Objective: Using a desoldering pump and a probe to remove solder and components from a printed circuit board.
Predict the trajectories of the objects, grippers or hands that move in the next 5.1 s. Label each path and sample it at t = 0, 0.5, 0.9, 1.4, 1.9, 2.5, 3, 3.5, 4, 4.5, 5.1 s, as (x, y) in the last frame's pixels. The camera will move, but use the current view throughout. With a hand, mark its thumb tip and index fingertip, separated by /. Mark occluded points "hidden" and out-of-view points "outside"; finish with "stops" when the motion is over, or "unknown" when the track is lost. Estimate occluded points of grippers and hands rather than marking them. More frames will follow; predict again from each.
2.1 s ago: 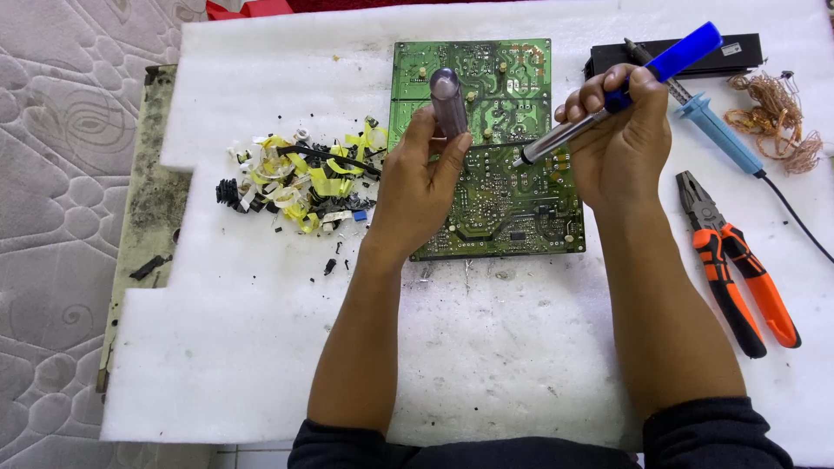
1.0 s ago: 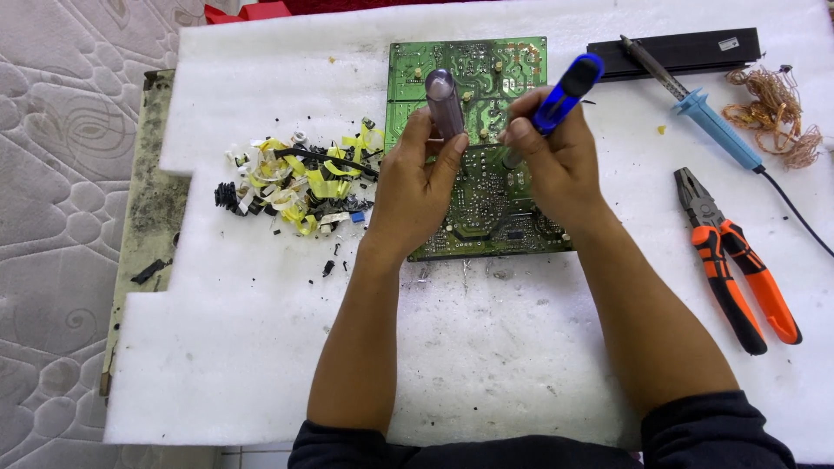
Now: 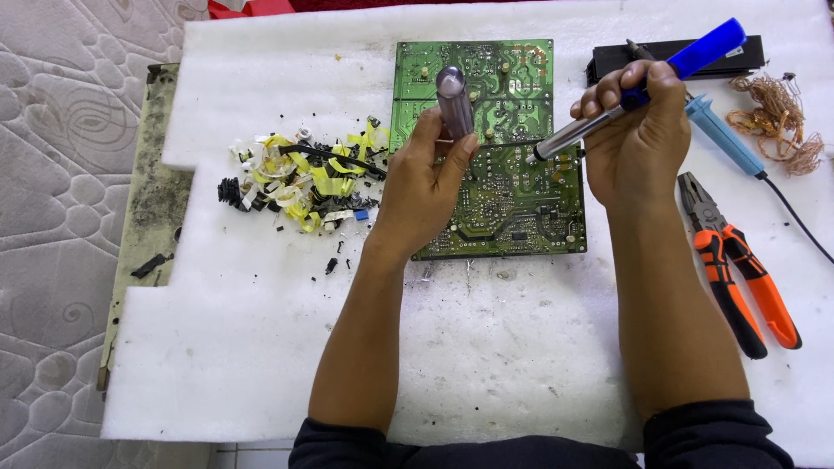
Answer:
blue and silver desoldering pump: (633, 95) (608, 103) (531, 127) (601, 109) (635, 102) (587, 113) (570, 116) (510, 151) (650, 83) (675, 99) (651, 92)
right hand: (652, 65)/(631, 86) (628, 76)/(596, 95) (512, 138)/(509, 119) (682, 93)/(588, 103) (693, 61)/(640, 86) (604, 84)/(582, 99) (587, 90)/(561, 106) (482, 159)/(476, 143) (699, 52)/(661, 47) (817, 77)/(687, 92) (681, 60)/(645, 65)

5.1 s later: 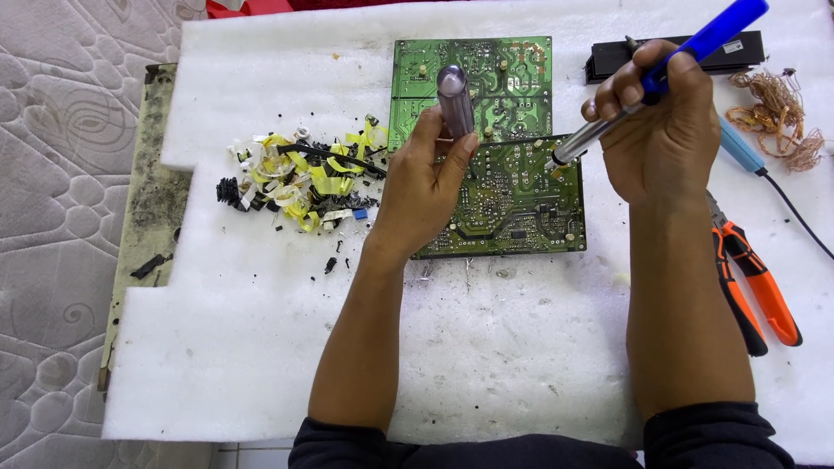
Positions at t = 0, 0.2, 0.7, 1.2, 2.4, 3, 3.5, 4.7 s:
blue and silver desoldering pump: (649, 89) (638, 93) (608, 102) (569, 98) (699, 92) (682, 80) (623, 94) (579, 102)
right hand: (679, 56)/(643, 61) (666, 61)/(620, 74) (629, 73)/(587, 89) (560, 103)/(543, 80) outside/(693, 89) (720, 46)/(679, 60) (664, 66)/(619, 78) (560, 96)/(554, 90)

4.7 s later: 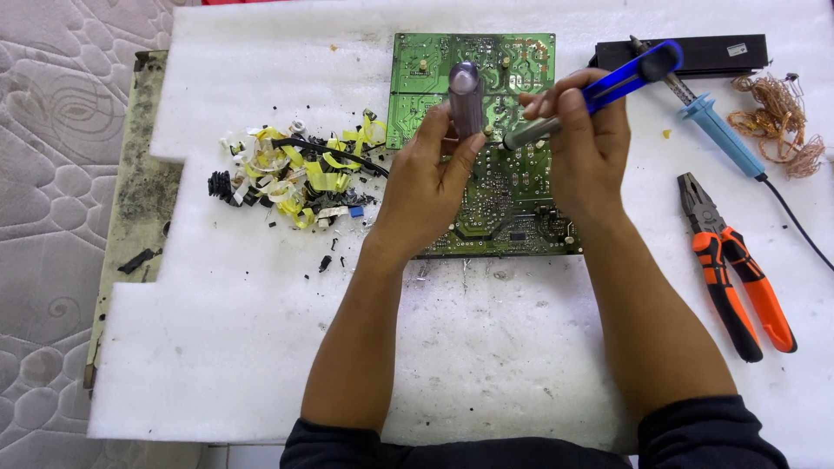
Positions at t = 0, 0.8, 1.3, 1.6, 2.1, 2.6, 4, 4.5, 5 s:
blue and silver desoldering pump: (585, 102) (646, 90) (602, 90) (579, 93) (537, 113) (623, 88) (549, 116) (537, 120) (526, 126)
clear-handled screwdriver probe: (469, 126) (430, 116) (444, 119) (450, 121) (451, 123) (449, 125) (440, 125) (446, 129) (446, 129)
left hand: (477, 141)/(470, 114) (436, 119)/(432, 94) (453, 128)/(448, 111) (458, 131)/(452, 111) (462, 133)/(453, 114) (458, 135)/(453, 117) (450, 133)/(442, 109) (456, 135)/(445, 109) (456, 136)/(446, 116)
right hand: (566, 95)/(560, 89) (698, 54)/(650, 62) (644, 68)/(600, 69) (615, 72)/(574, 75) (514, 118)/(513, 95) (718, 70)/(618, 77) (576, 93)/(540, 96) (541, 103)/(518, 97) (507, 125)/(503, 102)

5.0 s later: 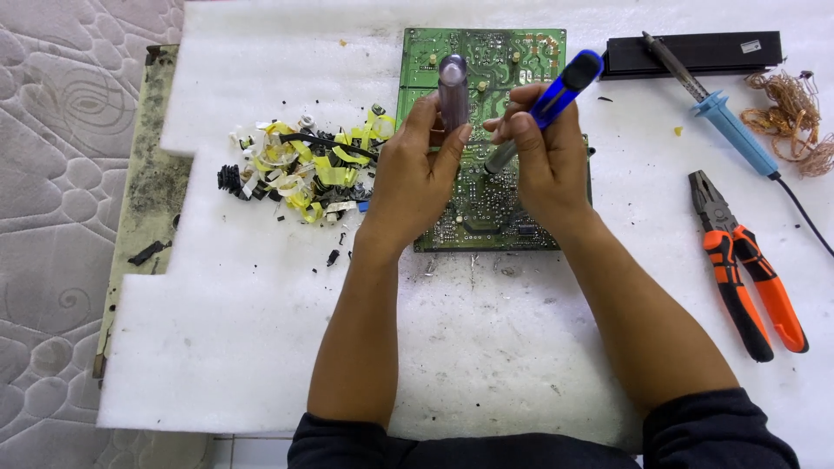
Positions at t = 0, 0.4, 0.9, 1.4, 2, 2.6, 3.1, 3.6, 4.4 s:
blue and silver desoldering pump: (537, 120) (632, 122) (626, 153) (639, 122) (628, 86) (634, 99) (667, 113) (648, 102) (605, 106)
clear-handled screwdriver probe: (456, 122) (414, 128) (421, 133) (426, 120) (420, 119) (420, 111) (430, 106) (440, 108) (473, 119)
dark green circuit board: (503, 193) (503, 193) (507, 194) (500, 173) stops
left hand: (467, 129)/(456, 110) (423, 116)/(420, 116) (427, 117)/(431, 120) (424, 104)/(433, 101) (420, 102)/(425, 105) (421, 100)/(424, 97) (440, 109)/(428, 92) (452, 113)/(439, 98) (485, 128)/(474, 109)
right hand: (518, 118)/(514, 96) (606, 108)/(598, 106) (587, 143)/(587, 148) (607, 111)/(607, 110) (601, 83)/(618, 40) (654, 92)/(608, 86) (811, 125)/(646, 131) (679, 72)/(638, 99) (619, 85)/(585, 105)

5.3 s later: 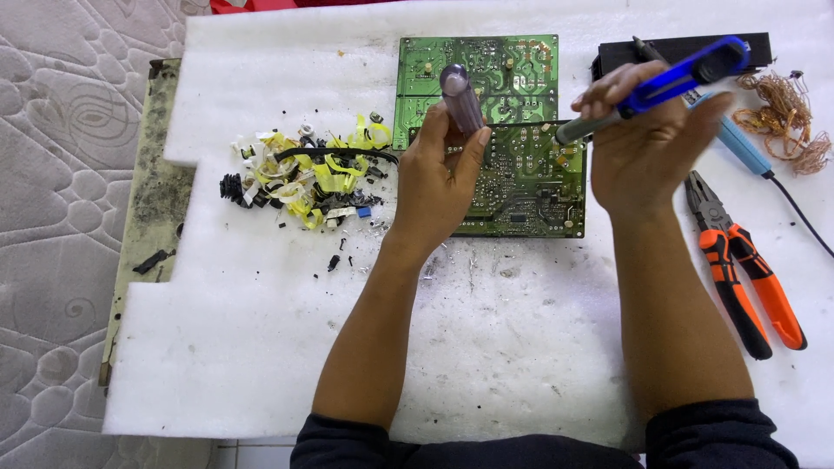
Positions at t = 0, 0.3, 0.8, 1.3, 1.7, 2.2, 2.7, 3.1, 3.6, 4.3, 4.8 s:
blue and silver desoldering pump: (631, 106) (687, 102) (609, 112) (581, 116) (544, 114) (608, 103) (658, 103) (611, 109) (599, 110) (550, 112) (646, 103)
clear-handled screwdriver probe: (472, 125) (475, 126) (474, 127) (474, 129) (483, 131) (497, 139) (505, 145) stops
left hand: (483, 135)/(470, 109) (483, 137)/(472, 111) (484, 137)/(471, 113) (484, 138)/(471, 114) (496, 141)/(486, 122) (506, 151)/(497, 130) (514, 156)/(501, 126) stops
right hand: (731, 108)/(621, 103) (801, 84)/(671, 109) (622, 88)/(598, 111) (589, 96)/(572, 113) (528, 125)/(526, 105) (660, 80)/(593, 93) (718, 66)/(652, 98) (621, 82)/(606, 100) (611, 85)/(590, 99) (541, 113)/(532, 101) (773, 93)/(637, 96)

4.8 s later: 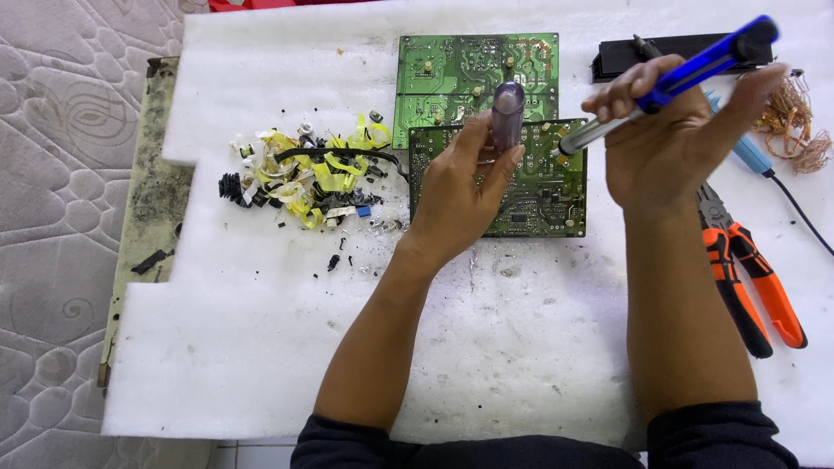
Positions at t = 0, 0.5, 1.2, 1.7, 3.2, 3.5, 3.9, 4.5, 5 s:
blue and silver desoldering pump: (648, 102) (709, 86) (663, 91) (636, 93) (675, 94) (632, 96) (577, 108) (550, 114) (534, 120)
clear-handled screwdriver probe: (507, 143) (507, 145) (510, 146) (512, 148) (459, 121) (452, 121) (457, 124) stops
left hand: (515, 156)/(502, 120) (515, 157)/(503, 119) (519, 157)/(509, 126) (523, 159)/(517, 133) (469, 133)/(461, 111) (463, 130)/(451, 109) (468, 132)/(455, 118) stops
right hand: (775, 92)/(638, 95) (781, 40)/(708, 69) (683, 59)/(657, 79) (615, 96)/(618, 83) (789, 60)/(674, 90) (652, 61)/(626, 77) (601, 84)/(568, 93) (564, 94)/(534, 100) (512, 119)/(508, 99)

